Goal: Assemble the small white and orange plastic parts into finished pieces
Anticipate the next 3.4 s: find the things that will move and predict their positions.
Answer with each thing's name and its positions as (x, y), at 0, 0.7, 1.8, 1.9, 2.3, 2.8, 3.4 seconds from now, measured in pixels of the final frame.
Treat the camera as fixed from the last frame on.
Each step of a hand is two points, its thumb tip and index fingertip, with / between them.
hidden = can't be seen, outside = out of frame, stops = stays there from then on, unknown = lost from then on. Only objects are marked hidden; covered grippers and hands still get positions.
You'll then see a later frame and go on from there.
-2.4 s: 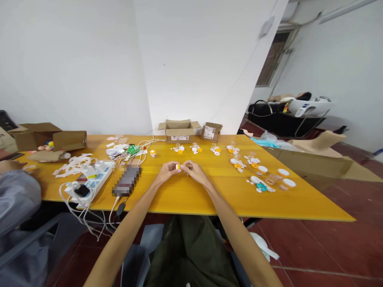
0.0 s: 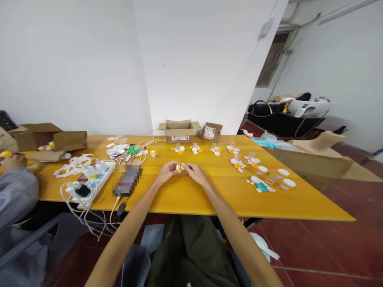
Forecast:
right hand: (180, 165)/(184, 172) (181, 164)/(185, 173) (181, 163)/(185, 172) (181, 163)/(185, 172) (182, 162)/(185, 173) (181, 162)/(185, 173) (200, 166)/(201, 167)

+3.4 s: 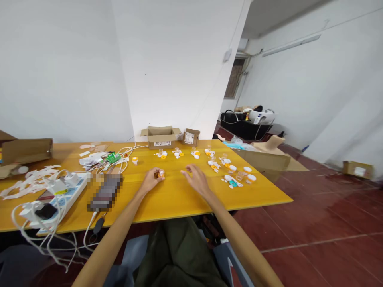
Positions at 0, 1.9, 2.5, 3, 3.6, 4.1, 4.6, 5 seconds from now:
small clear jar with orange insert and white lid: (161, 174) (160, 174) (162, 175) (165, 181) stops
assembled clear jar with white lid: (232, 169) (232, 169) (213, 163) (151, 161) (138, 158) stops
assembled clear jar with white lid: (251, 179) hidden hidden hidden hidden hidden hidden (149, 169)
left hand: (164, 178)/(162, 174) (163, 178)/(162, 175) (165, 180)/(163, 177) (168, 185)/(167, 180) (168, 185)/(165, 182) (168, 185)/(166, 182) stops
right hand: (182, 171)/(184, 171) (228, 168)/(232, 168) (210, 165)/(211, 162) (151, 165)/(150, 162) (140, 167)/(140, 157) (142, 174)/(142, 151) (150, 175)/(153, 161) (148, 170)/(149, 166)

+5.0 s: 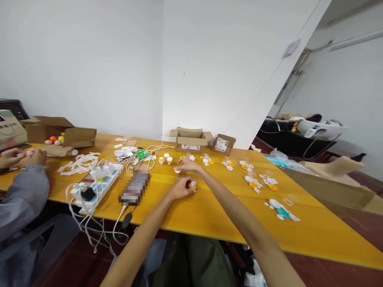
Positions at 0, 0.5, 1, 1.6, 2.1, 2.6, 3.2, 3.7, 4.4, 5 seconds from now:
small clear jar with orange insert and white lid: (193, 185) (192, 187) (192, 185) (191, 182) (187, 176) (190, 176) (191, 175) (191, 175) (187, 173) (163, 164)
assembled clear jar with white lid: (177, 170) (170, 165) (169, 162) (167, 159) stops
left hand: (195, 191)/(194, 186) (195, 191)/(192, 187) (192, 191)/(191, 183) (193, 188)/(192, 184) (190, 180)/(189, 177) (192, 179)/(189, 174) (191, 175)/(189, 171) (191, 177)/(189, 172) (188, 174)/(188, 168) (164, 171)/(164, 161)
right hand: (174, 170)/(175, 166) (165, 163)/(169, 163) unknown

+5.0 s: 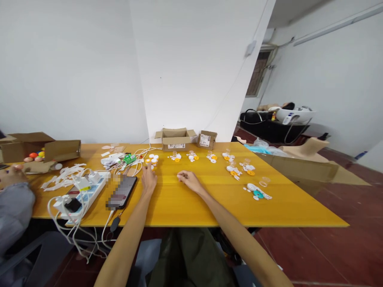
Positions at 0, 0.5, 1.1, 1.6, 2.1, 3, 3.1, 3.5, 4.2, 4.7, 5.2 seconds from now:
empty clear plastic jar: (175, 154) (175, 154) (175, 154) (174, 153) (175, 160) (176, 172) (177, 172) (176, 174) (174, 170) (179, 170) (193, 169)
orange plastic disc: (177, 160) (177, 160) (176, 162) (175, 163) (176, 168) (178, 183) stops
white round lid: (179, 157) (179, 157) hidden hidden hidden hidden hidden (182, 179) hidden hidden (184, 179)
bunch of small white plastic parts: (173, 158) (173, 158) (173, 158) (174, 158) (175, 164) (176, 172) (176, 173) (177, 177) stops
left hand: (153, 173)/(152, 164) (152, 175)/(149, 160) (168, 161)/(169, 156) (172, 150)/(175, 154) (173, 158)/(174, 163) (173, 169)/(177, 170) (174, 169)/(177, 170) (178, 175)/(178, 175) (177, 168)/(175, 169) stops
right hand: (177, 177)/(176, 178) (179, 166)/(180, 161) (175, 154)/(176, 152) (172, 150)/(171, 154) (171, 158)/(172, 163) (171, 176)/(172, 173) (172, 175)/(173, 172) (181, 174)/(178, 173) (180, 177)/(178, 174) (178, 174)/(177, 170) (187, 170)/(187, 168)

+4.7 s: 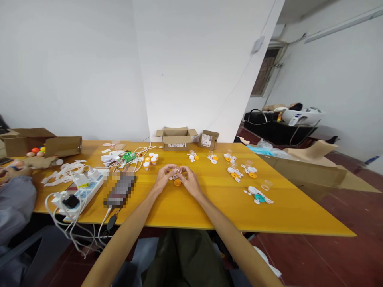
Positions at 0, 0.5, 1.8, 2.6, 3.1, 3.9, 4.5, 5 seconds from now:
empty clear plastic jar: (177, 171) (192, 169) hidden (194, 171) stops
left hand: (176, 170)/(176, 167) (173, 170)/(173, 168) (169, 179)/(172, 177) (172, 177)/(174, 179) (179, 183)/(179, 185) (173, 177)/(176, 178) (174, 180)/(176, 182) (172, 177)/(175, 178)
right hand: (177, 174)/(176, 170) (186, 171)/(186, 168) (182, 179)/(179, 179) (178, 186)/(179, 184) (183, 186)/(184, 185) (177, 186)/(178, 184) stops

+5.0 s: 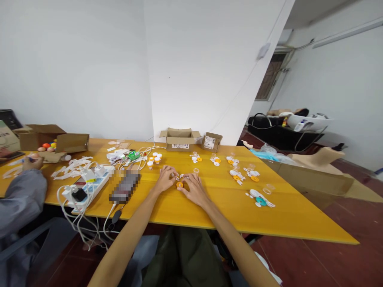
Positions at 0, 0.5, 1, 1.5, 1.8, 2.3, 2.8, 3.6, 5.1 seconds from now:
right hand: (178, 187)/(180, 185) (188, 179)/(182, 178) (191, 180)/(185, 179) (189, 180)/(181, 175) (187, 178)/(181, 177) (188, 180)/(179, 177) (187, 180)/(180, 179) (182, 181)/(177, 182) (182, 181)/(177, 182)

